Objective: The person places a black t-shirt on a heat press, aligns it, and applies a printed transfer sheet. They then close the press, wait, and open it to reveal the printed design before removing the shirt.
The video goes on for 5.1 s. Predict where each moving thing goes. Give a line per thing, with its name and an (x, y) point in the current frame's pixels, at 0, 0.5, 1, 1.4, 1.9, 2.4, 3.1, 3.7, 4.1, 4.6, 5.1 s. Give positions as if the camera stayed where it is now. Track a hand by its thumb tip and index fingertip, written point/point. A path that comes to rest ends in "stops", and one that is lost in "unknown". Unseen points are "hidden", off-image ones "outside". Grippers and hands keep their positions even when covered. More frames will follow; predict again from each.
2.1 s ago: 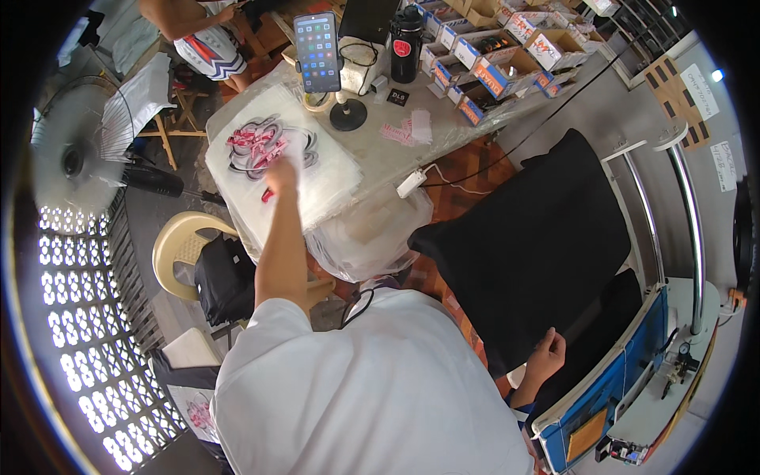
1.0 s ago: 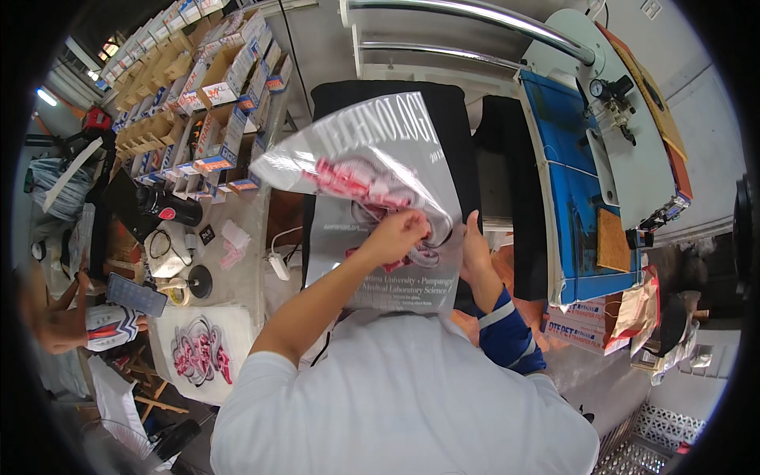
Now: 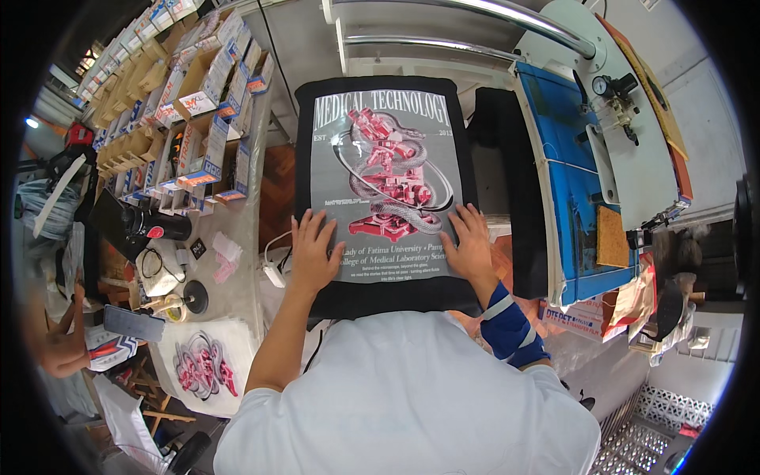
left hand: (343, 245)/(334, 221) (337, 251)/(329, 224) (349, 194)/(349, 175) (380, 117)/(380, 104) (381, 116)/(380, 102) (380, 115)/(379, 100) (378, 115)/(377, 98) (380, 114)/(378, 96) (309, 86)/(307, 86) (286, 114)/(293, 115) (272, 111)/(280, 111)
right hand: (444, 235)/(452, 214) (443, 241)/(452, 216) (446, 244)/(452, 218) (446, 248)/(451, 220) (447, 247)/(452, 220) (446, 244)/(451, 220) (446, 246)/(451, 220) (445, 243)/(451, 222) (475, 143)/(475, 143) (473, 109)/(468, 115) (474, 105)/(473, 109)

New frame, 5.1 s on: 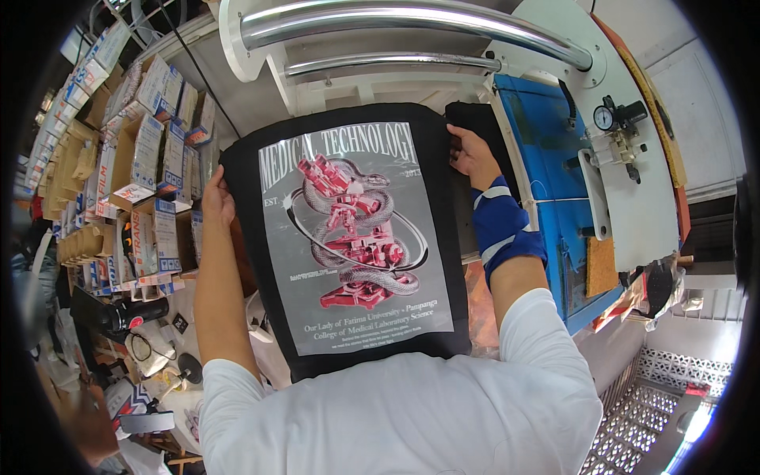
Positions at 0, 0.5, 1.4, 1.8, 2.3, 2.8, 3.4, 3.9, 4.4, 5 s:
printed transfer film sheet: (354, 235) (354, 235) (357, 260) stops
black t-shirt: (354, 240) (361, 259) (361, 259) (361, 259) (361, 259) (361, 259) (360, 255) (363, 257) (359, 246) (359, 246)
left hand: (220, 165)/(229, 162) (241, 277)/(256, 268) (301, 328)/(297, 322) (302, 327)/(299, 321) unknown
right hand: (445, 125)/(444, 130) (458, 247)/(454, 252) (441, 306)/(444, 297) (441, 305)/(444, 296) (441, 303)/(444, 294) (459, 272)/(460, 264) (483, 271)/(479, 269) (486, 276)/(485, 276) (482, 279)/(485, 273) (445, 305)/(447, 293)

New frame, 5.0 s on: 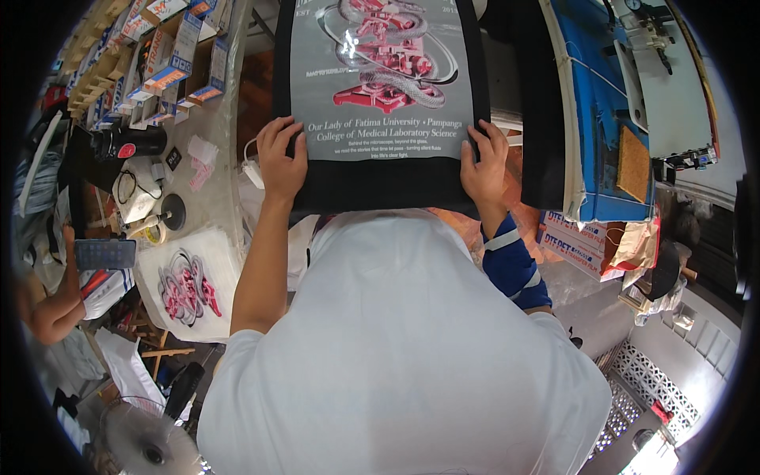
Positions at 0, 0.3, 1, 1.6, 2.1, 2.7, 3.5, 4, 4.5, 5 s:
black t-shirt: (382, 77) (382, 77) (380, 99) (380, 98) (356, 154) stops
blue and white heat press head: (627, 95) (627, 95) (627, 95) (627, 95) (627, 95) (623, 88) (520, 39) (399, 37) (395, 47) (389, 35)
left hand: (301, 137)/(299, 126) (301, 140)/(301, 126) (274, 14)/(293, 22) (259, 2)/(260, 5) (259, 29)/(259, 27) (261, 174)/(261, 172) (327, 275)/(330, 270) (342, 315)/(341, 306) (372, 279)/(371, 279) (502, 202)/(507, 201)
right hand: (466, 145)/(470, 130) (466, 147)/(470, 132) (470, 9)/(456, 14) outside/(498, 7) (481, 12)/(485, 12) (659, 151)/(651, 161) (535, 111)/(613, 100) (363, 92)/(443, 4) (339, 109)/(411, 8) (531, 228)/(536, 211)

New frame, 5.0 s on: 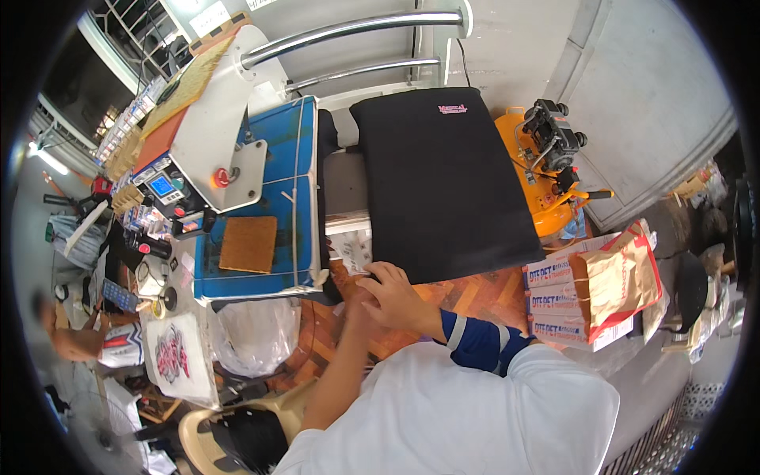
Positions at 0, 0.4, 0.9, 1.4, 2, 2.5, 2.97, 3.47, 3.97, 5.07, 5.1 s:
black t-shirt with pink print: (445, 184) (437, 133) (479, 257) (397, 382) (446, 368) (474, 320) (484, 306) (466, 284) (445, 141) (447, 188) (446, 188)
left hand: (371, 291)/(378, 290) (393, 195)/(425, 191) (481, 326)/(474, 296) (352, 406)/(340, 394) (364, 405)/(354, 395) (440, 330)/(436, 318) (421, 362)/(421, 354) (340, 303)/(344, 291) (305, 64)/(296, 67) (386, 107)/(378, 104) (375, 109)/(368, 109)
right hand: (364, 303)/(357, 285) (473, 172)/(459, 155) (533, 193)/(473, 229) (377, 431)/(368, 438) (510, 390)/(514, 362) (503, 360)/(495, 350) (534, 279)/(534, 274) (589, 243)/(588, 235) (549, 47)/(550, 47) (456, 99)/(460, 97) (464, 99)/(470, 100)

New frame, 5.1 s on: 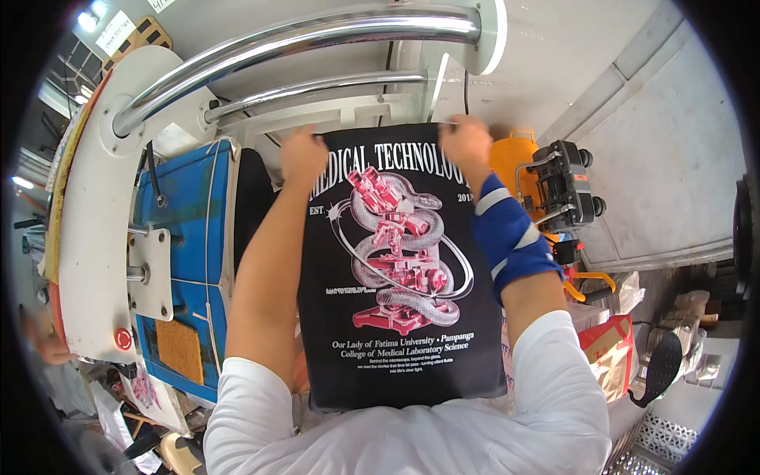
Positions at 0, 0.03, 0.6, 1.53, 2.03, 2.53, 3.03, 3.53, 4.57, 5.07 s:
black t-shirt: (252, 190) (252, 190) (252, 190) (252, 190) (252, 190) (252, 190) (252, 190) (252, 190) (256, 221) (237, 251)
black t-shirt with pink print: (401, 261) (401, 258) (394, 253) (392, 306) (369, 420) stops
blue and white heat press head: (142, 261) (142, 261) (142, 261) (142, 261) (142, 261) (146, 264) (173, 275) (237, 276) (411, 221) (353, 253)
left hand: (330, 137)/(323, 129) (317, 138)/(309, 135) (289, 139)/(286, 144) (341, 310)/(316, 280) (195, 380)/(180, 368) (155, 317)/(145, 313) (201, 340)/(175, 327) (215, 395)/(207, 395) (170, 340)/(178, 331) (125, 341)/(134, 343)
right hand: (433, 129)/(442, 122) (447, 129)/(455, 126) (475, 126)/(477, 125) (451, 326)/(465, 295) (416, 356)/(433, 327) (398, 363)/(408, 325) (399, 362)/(410, 323) (245, 372)/(271, 341) (509, 318)/(582, 298) (272, 357)/(277, 354)

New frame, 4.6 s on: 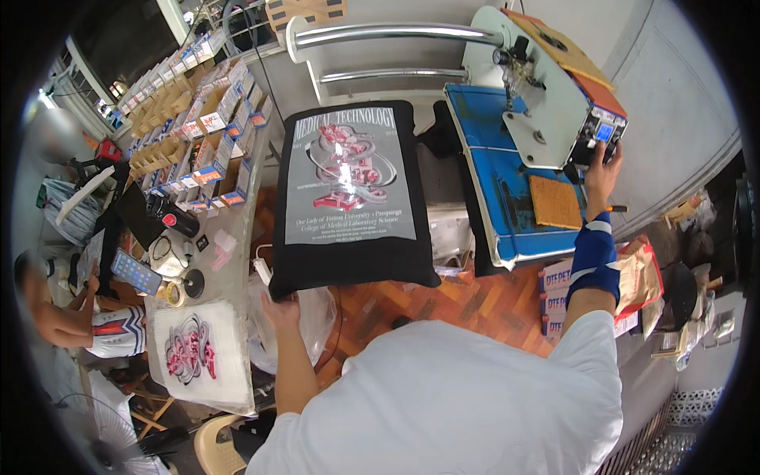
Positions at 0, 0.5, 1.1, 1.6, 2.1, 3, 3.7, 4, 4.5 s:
black t-shirt: (350, 196) (336, 216) (280, 289) (390, 457) (406, 456) hidden hidden hidden hidden
left hand: (260, 291)/(272, 282) (227, 260)/(233, 270) outside outside outside unknown
right hand: (597, 141)/(614, 141) (429, 265)/(428, 266) (247, 184)/(220, 149) (319, 470)/(318, 466) outside unknown

